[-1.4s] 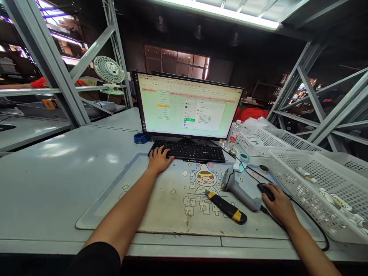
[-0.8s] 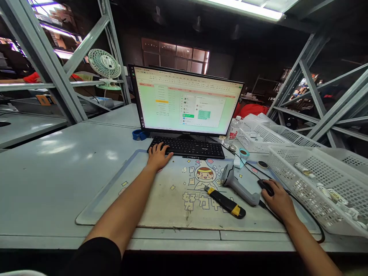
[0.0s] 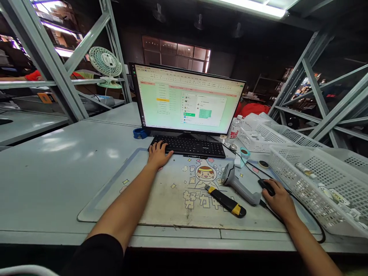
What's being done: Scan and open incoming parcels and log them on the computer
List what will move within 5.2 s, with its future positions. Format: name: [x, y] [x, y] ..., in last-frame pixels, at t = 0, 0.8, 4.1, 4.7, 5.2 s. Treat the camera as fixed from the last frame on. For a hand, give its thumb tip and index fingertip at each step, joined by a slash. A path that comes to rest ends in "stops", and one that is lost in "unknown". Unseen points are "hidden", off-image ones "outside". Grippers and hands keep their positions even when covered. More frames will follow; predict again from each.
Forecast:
left hand: [172, 150]/[167, 144] [174, 152]/[168, 145] [154, 153]/[149, 144] [171, 153]/[164, 143] [175, 156]/[170, 146]

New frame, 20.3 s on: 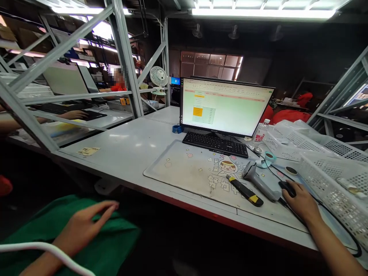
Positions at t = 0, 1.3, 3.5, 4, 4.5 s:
left hand: [127, 195]/[127, 196] [196, 144]/[192, 138] stops
right hand: [283, 189]/[285, 181] [285, 193]/[288, 189] [286, 192]/[291, 189] [286, 194]/[291, 188] unknown

